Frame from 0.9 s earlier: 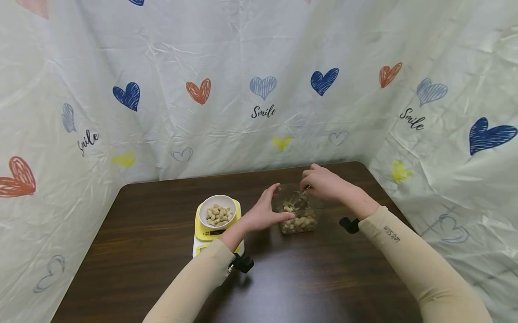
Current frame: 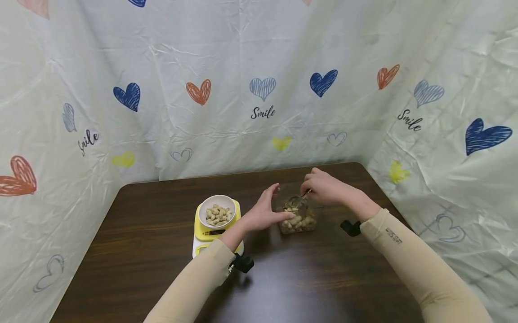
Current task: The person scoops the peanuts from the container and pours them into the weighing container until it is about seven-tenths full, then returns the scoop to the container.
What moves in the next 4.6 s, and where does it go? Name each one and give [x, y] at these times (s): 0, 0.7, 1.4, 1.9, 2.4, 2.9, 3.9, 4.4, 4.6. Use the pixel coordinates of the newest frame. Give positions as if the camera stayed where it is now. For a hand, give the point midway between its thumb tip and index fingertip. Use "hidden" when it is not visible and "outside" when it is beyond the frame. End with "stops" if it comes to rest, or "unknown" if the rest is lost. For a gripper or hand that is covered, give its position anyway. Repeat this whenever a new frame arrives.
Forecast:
metal scoop: [296, 205] [299, 200] [301, 196] [301, 195] [301, 193] stops
right hand: [312, 196] [315, 192] [319, 188] [319, 186] [319, 185] [320, 187] [322, 183] stops

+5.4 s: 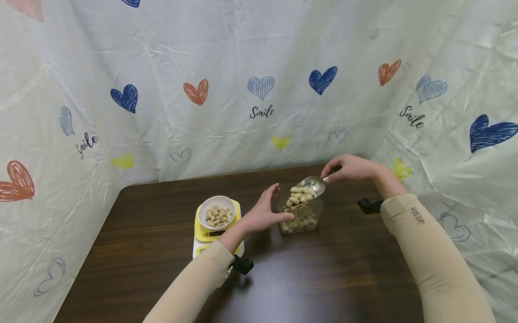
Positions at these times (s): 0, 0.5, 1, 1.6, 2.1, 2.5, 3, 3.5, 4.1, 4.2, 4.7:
metal scoop: [311, 187] [312, 186] [311, 185] [305, 185] [288, 185] [268, 187] [247, 191] [236, 195] [235, 189] [236, 188] [242, 186]
scoopful of peanuts: [300, 194] [302, 193] [298, 190] [291, 189] [274, 189] [255, 191] [236, 196] [228, 201] [217, 213] stops
left hand: [292, 198] [292, 199] [282, 199] [228, 200] [211, 209] [213, 213] stops
right hand: [331, 179] [333, 180] [333, 179] [328, 181] [312, 181] [291, 182] [269, 186] [256, 187] [256, 182] [257, 181] [265, 178]

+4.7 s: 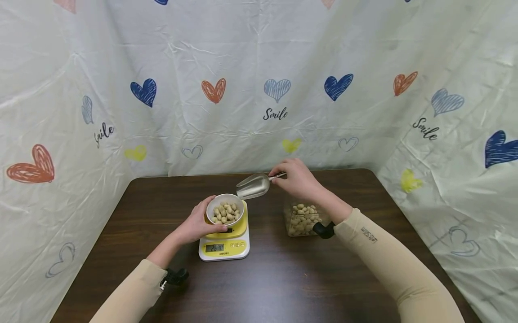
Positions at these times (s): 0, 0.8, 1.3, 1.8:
metal scoop: [254, 186] [304, 175] [316, 184] [308, 202]
right hand: [277, 179] [332, 171] [342, 178] [328, 196]

